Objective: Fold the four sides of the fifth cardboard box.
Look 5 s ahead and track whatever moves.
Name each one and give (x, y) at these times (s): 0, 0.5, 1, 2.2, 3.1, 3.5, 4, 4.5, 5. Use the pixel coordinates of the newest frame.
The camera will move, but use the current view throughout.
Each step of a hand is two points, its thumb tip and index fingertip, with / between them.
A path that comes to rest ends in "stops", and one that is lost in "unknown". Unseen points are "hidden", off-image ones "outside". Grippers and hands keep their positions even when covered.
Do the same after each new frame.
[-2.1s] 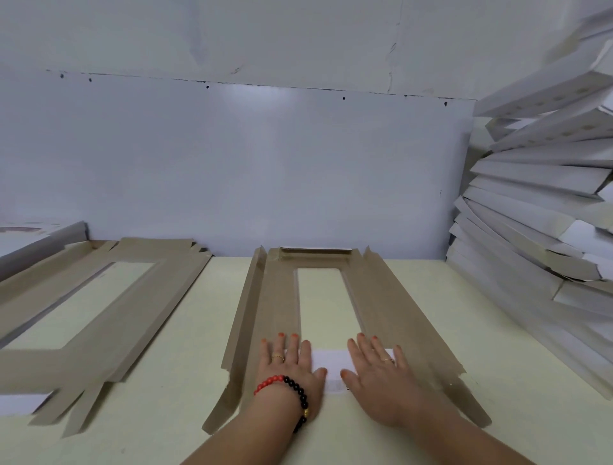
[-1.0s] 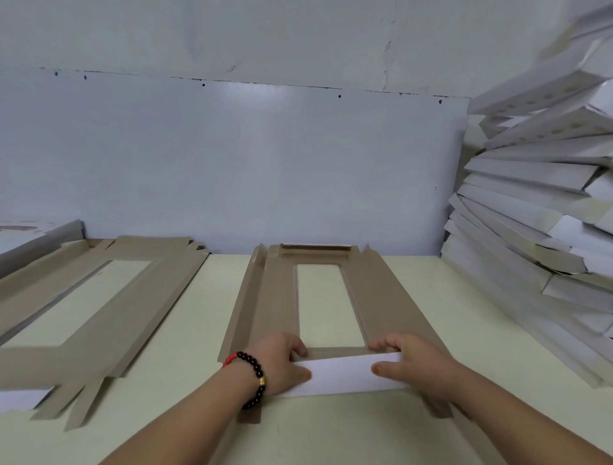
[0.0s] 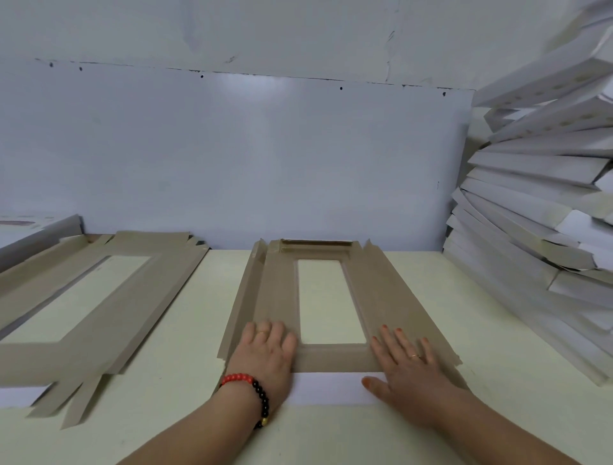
left hand: (280, 350)/(287, 335) (310, 384)/(293, 372) (325, 369)/(319, 329) (302, 381)/(300, 379) (306, 374)/(284, 328) (242, 338)/(230, 315) (281, 333)/(262, 345) (261, 329)/(263, 327) (265, 329)/(267, 329)
right hand: (363, 371)/(370, 329) (371, 404)/(363, 386) (325, 356)/(323, 331) (385, 373)/(373, 353) (399, 374)/(397, 356) (428, 359)/(428, 350) (388, 341)/(402, 354) (403, 346)/(387, 327) (398, 335)/(397, 347)

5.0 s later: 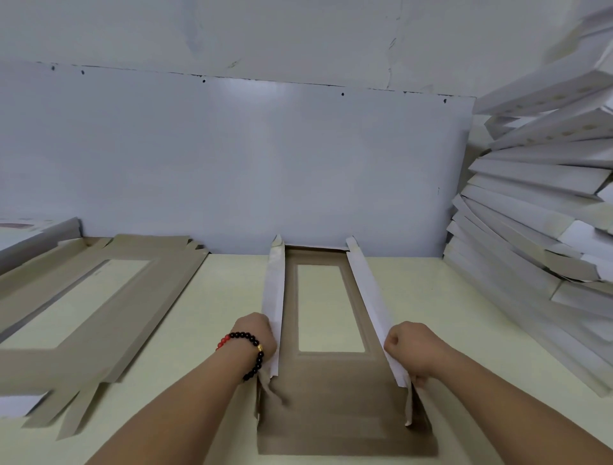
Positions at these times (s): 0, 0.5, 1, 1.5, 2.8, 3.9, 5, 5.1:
left hand: (264, 336)/(267, 335) (247, 357)/(277, 368) (267, 385)/(257, 389) (282, 373)/(274, 383) (274, 368)/(276, 371) (274, 364)/(278, 355) (289, 363)/(283, 365) (290, 370)/(283, 372)
right hand: (399, 343)/(397, 355) (428, 386)/(381, 378) (389, 393)/(425, 384) (390, 380)/(404, 393) (421, 407)/(380, 385) (405, 374)/(401, 382) (386, 386)/(385, 373) (395, 412)/(398, 396)

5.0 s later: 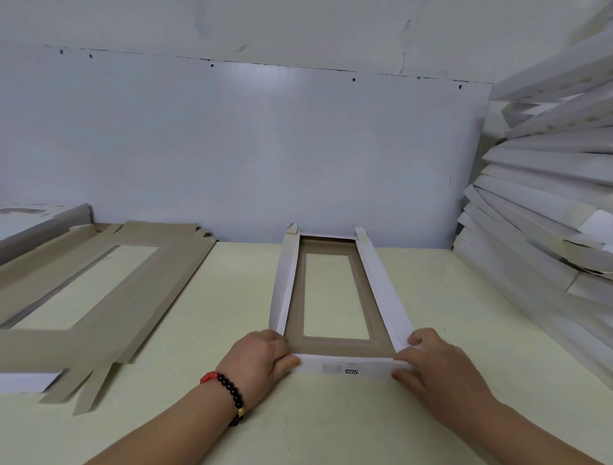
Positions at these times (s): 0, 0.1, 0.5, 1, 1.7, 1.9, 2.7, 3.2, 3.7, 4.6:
left hand: (298, 349)/(291, 351) (298, 355)/(291, 358) (323, 359)/(326, 353) (275, 352)/(284, 359) (281, 351)/(280, 363) (284, 352)/(282, 363) (260, 347)/(289, 327) (260, 355)/(275, 355) (279, 360)/(258, 363) (286, 367)/(301, 359)
right hand: (394, 374)/(393, 361) (403, 399)/(406, 384) (335, 365)/(335, 360) (405, 406)/(414, 393) (381, 360)/(394, 367) (384, 366)/(398, 369) (343, 369)/(341, 365) (343, 368)/(342, 366) (343, 369)/(343, 368) (403, 315)/(368, 309)

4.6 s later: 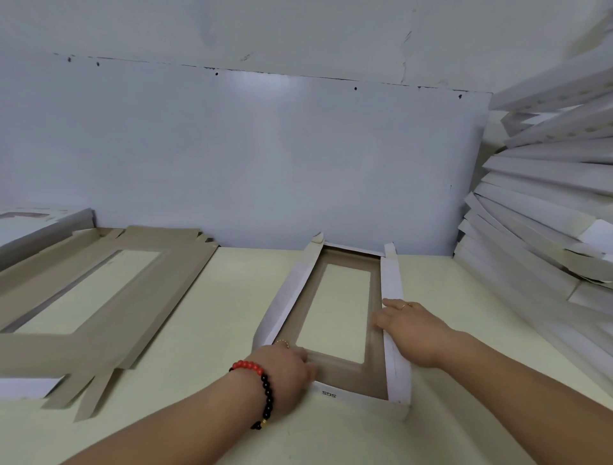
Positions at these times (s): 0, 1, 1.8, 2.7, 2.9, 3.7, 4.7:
brown and white cardboard box with window: (338, 318) (332, 317) (326, 314) (326, 314) (326, 313) (329, 312) (356, 320)
left hand: (287, 374)/(302, 365) (318, 371)/(310, 365) (317, 368)/(311, 364) (302, 374)/(313, 372) (288, 414)/(301, 402) (368, 419)/(337, 378) (250, 359)/(252, 355)
right hand: (405, 322)/(369, 316) (398, 361)/(389, 375) (418, 373)/(395, 378) (373, 413)/(385, 403) (391, 410)/(411, 401) (367, 377)/(356, 380) (415, 359)/(419, 361)

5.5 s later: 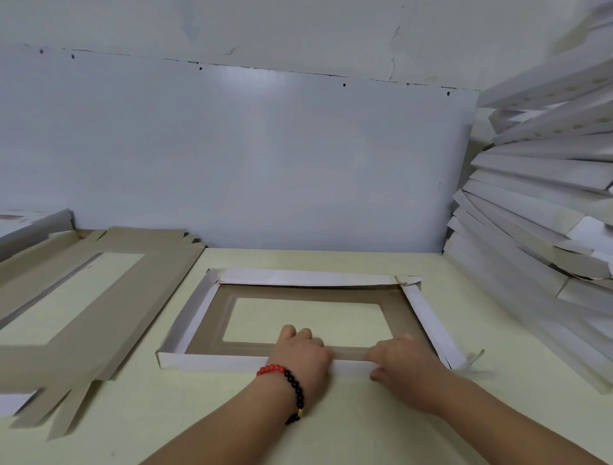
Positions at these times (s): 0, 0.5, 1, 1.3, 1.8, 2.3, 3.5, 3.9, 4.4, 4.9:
brown and white cardboard box with window: (309, 321) (317, 315) (318, 321) (323, 321) (330, 320) (326, 317) (341, 319) stops
left hand: (317, 354)/(317, 357) (290, 336)/(298, 338) (340, 377)/(350, 375) (318, 373)/(332, 373) (356, 448)/(372, 440) (323, 399)/(342, 384) (255, 369)/(280, 377) (263, 364)/(283, 369) (270, 370)/(289, 381) (268, 369)/(283, 372)
right hand: (367, 361)/(369, 360) (400, 373)/(403, 377) (380, 375)/(371, 358) (453, 407)/(439, 395) (423, 376)/(386, 359) (423, 387)/(405, 382) outside/(362, 452) (384, 434)/(364, 437) (309, 417)/(272, 395) (301, 409)/(259, 386)

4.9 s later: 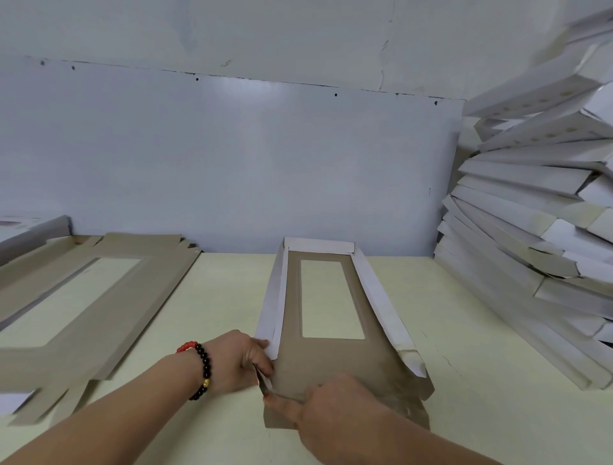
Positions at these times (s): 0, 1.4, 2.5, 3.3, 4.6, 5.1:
left hand: (260, 369)/(275, 372) (309, 371)/(325, 347) (307, 378)/(330, 350) (291, 358)/(301, 347) (277, 349)/(276, 351) (278, 349)/(274, 355)
right hand: (292, 407)/(251, 384) (425, 370)/(394, 358) (417, 375)/(402, 367) (398, 360)/(404, 368) (391, 358)/(399, 359) (391, 358)/(400, 363)

